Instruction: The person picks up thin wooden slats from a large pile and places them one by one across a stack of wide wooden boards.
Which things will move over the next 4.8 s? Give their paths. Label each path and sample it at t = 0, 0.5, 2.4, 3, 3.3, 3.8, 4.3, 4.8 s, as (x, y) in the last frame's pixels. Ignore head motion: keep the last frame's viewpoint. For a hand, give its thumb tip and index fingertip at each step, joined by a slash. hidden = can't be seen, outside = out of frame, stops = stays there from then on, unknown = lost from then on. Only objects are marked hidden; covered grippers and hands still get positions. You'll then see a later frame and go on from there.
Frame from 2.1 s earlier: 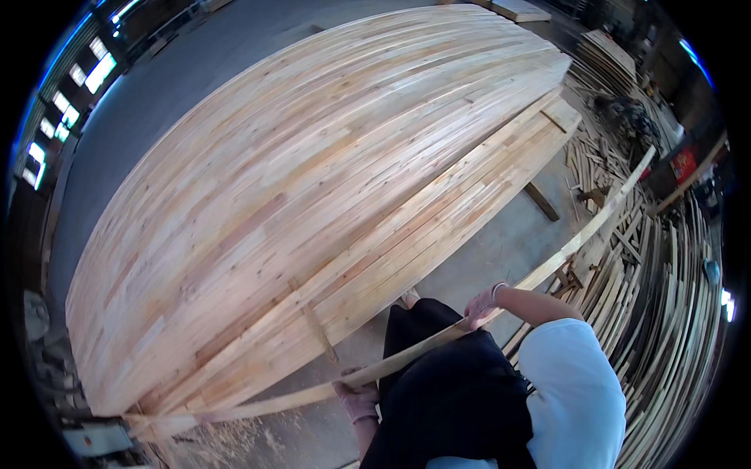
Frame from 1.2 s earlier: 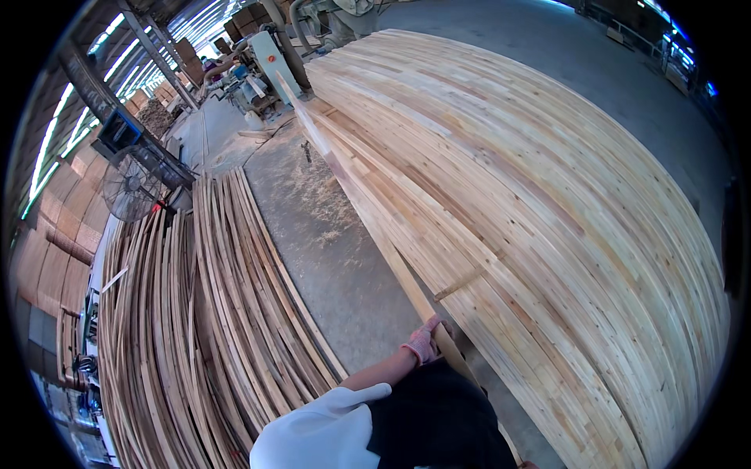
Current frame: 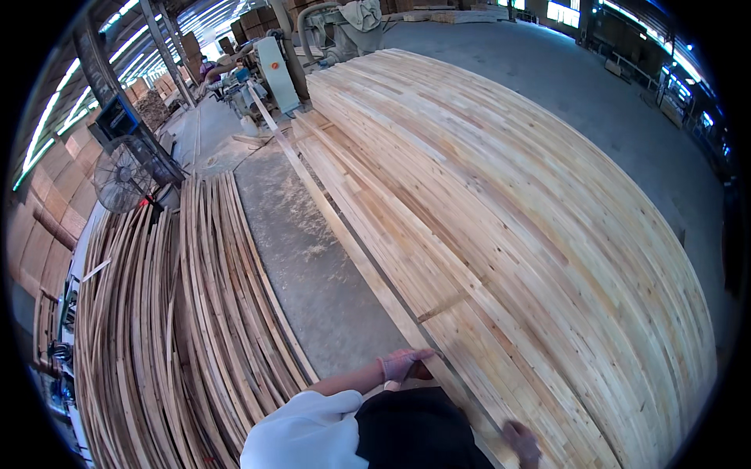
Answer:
long thin wooden slat: (361, 263) (334, 197) (285, 122) (285, 122) (285, 122) (285, 122) hidden hidden
long thin wooden slat: hidden hidden (492, 311) (488, 318) (446, 330) (391, 327) (360, 337) (328, 367)
left hand: (431, 350)/(441, 356) (357, 221)/(362, 224) (358, 306)/(376, 319) (370, 336)/(382, 347) (406, 320)/(421, 333) (378, 316)/(402, 329) (368, 355)/(397, 362) (346, 381)/(369, 387)
right hand: (506, 429)/(509, 426) (510, 429)/(512, 430) (530, 375)/(540, 373) (542, 382)/(545, 382) (500, 423)/(508, 423) outside outside outside

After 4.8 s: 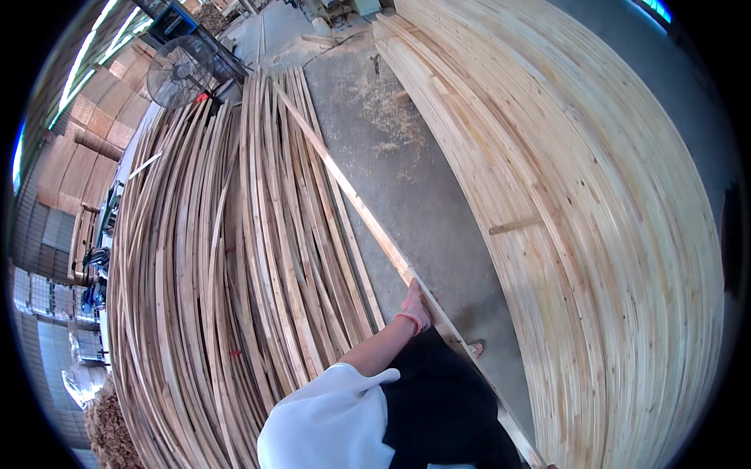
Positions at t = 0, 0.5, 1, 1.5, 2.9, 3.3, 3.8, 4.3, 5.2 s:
long thin wooden slat: (397, 258) (364, 230) (375, 210) (310, 35) hidden hidden hidden hidden hidden
long thin wooden slat: hidden hidden hidden hidden hidden hidden (593, 334) (557, 367) (450, 212)
left hand: (411, 278)/(432, 289) (345, 222)/(356, 227) (390, 232)/(401, 236) (201, 79)/(226, 72) (405, 258)/(405, 271) (397, 294)/(388, 298) (488, 283)/(483, 298) (478, 273)/(476, 290) (475, 260)/(476, 265)
right hand: outside (428, 338)/(443, 324) (368, 299)/(372, 270) (353, 310)/(356, 296) (424, 310)/(431, 305) (532, 343)/(530, 348) (585, 340)/(588, 338) (526, 385)/(527, 383) (477, 460)/(492, 458)

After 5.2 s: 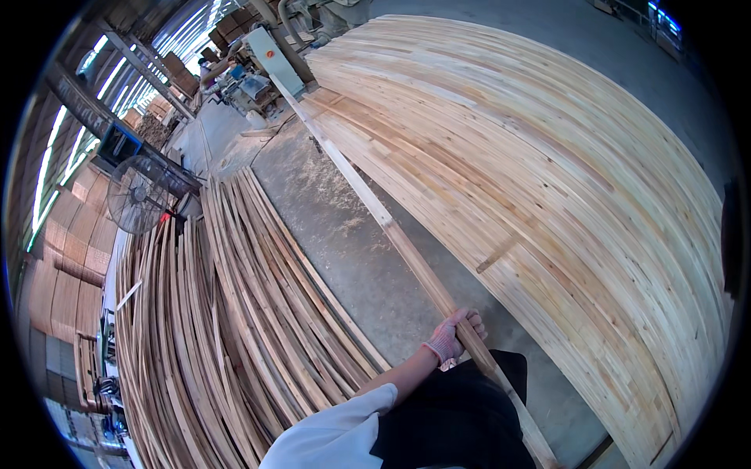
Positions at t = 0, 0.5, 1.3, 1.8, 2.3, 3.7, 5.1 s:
long thin wooden slat: (429, 281) (412, 246) (414, 192) (404, 178) (446, 223) (447, 108) hidden
long thin wooden slat: hidden hidden hidden hidden hidden (570, 280) (454, 283)
left hand: (470, 310)/(473, 314) (434, 269)/(439, 271) (421, 209)/(426, 213) (413, 202)/(429, 209) (461, 257)/(457, 264) (454, 305)/(467, 317) (482, 300)/(488, 306)
right hand: outside/(562, 463) (551, 427)/(549, 432) (612, 417)/(612, 419) (541, 304)/(551, 324) (501, 285)/(512, 282) (603, 328)/(604, 327) outside

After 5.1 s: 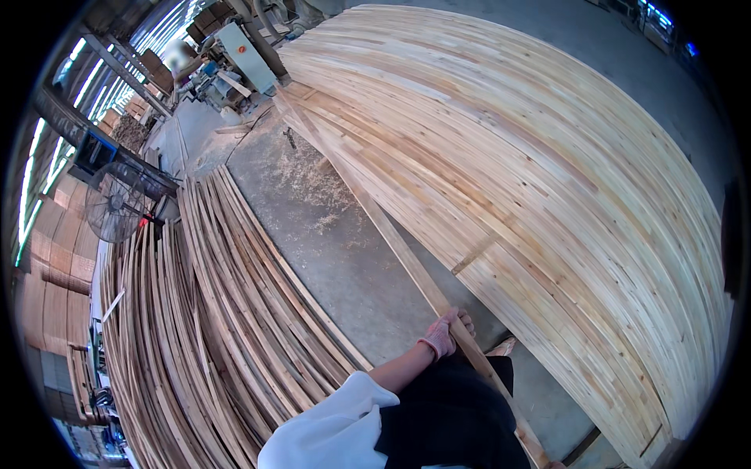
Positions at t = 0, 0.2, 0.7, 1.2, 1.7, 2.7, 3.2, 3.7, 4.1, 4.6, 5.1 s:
long thin wooden slat: (428, 287) (421, 284) (421, 283) (453, 299) (455, 293) (399, 210) (420, 258) (421, 234) (375, 168) (375, 168) hidden
left hand: (457, 307)/(463, 314) (455, 301)/(461, 308) (445, 311)/(451, 314) (514, 381)/(520, 379) (502, 345)/(510, 343) (502, 350)/(517, 345) (428, 267)/(434, 270) (465, 309)/(476, 320) (410, 255)/(421, 257) (478, 300)/(488, 310) (452, 343)/(452, 351)
right hand: outside (540, 463)/(549, 463) (543, 433)/(553, 425) (502, 370)/(508, 350) (606, 438)/(606, 444) (547, 325)/(551, 322) (523, 389)/(514, 386) (500, 327)/(495, 319) (510, 318)/(506, 323) (576, 331)/(578, 329) (574, 321)/(575, 321)

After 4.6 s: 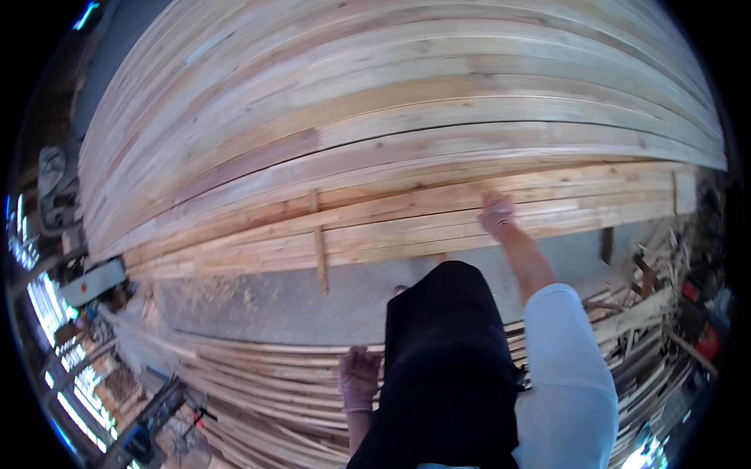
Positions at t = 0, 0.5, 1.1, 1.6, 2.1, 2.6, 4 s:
long thin wooden slat: hidden (353, 225) (321, 336) (311, 358) (306, 358) (324, 359) (228, 386)
left hand: (339, 358)/(355, 353) (367, 378)/(377, 373) (345, 333)/(359, 324) (338, 350)/(351, 346) (340, 354)/(348, 348) (406, 351)/(417, 342) (364, 376)/(362, 367)
right hand: (485, 208)/(487, 200) (474, 197)/(476, 194) (498, 344)/(501, 331) (561, 345)/(572, 333) (555, 325)/(561, 316) (476, 355)/(486, 339) (363, 399)/(389, 381)

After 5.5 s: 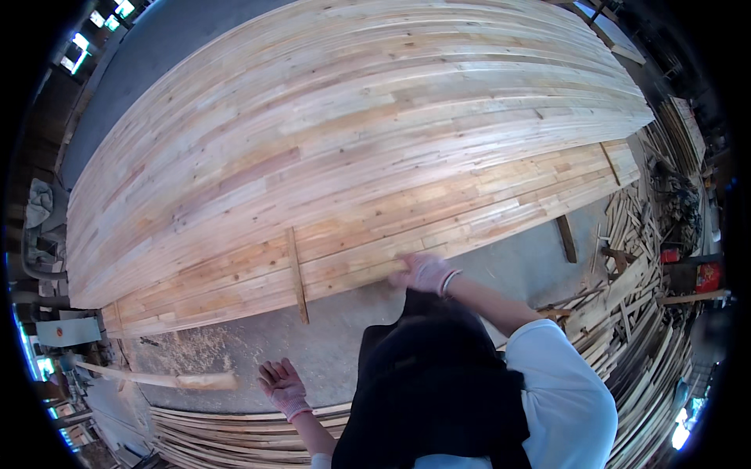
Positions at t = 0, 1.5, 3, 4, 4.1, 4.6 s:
long thin wooden slat: hidden (284, 321) (315, 379) (230, 385) (214, 387) (229, 379)
left hand: (257, 377)/(261, 366) (311, 324)/(323, 321) (406, 347)/(417, 336) (250, 378)/(251, 363) (229, 378)/(231, 364) (383, 363)/(390, 343)
right hand: (393, 276)/(402, 256) (528, 298)/(529, 287) (433, 355)/(425, 341) (535, 277)/(536, 277) (506, 275)/(513, 279) (319, 374)/(326, 354)

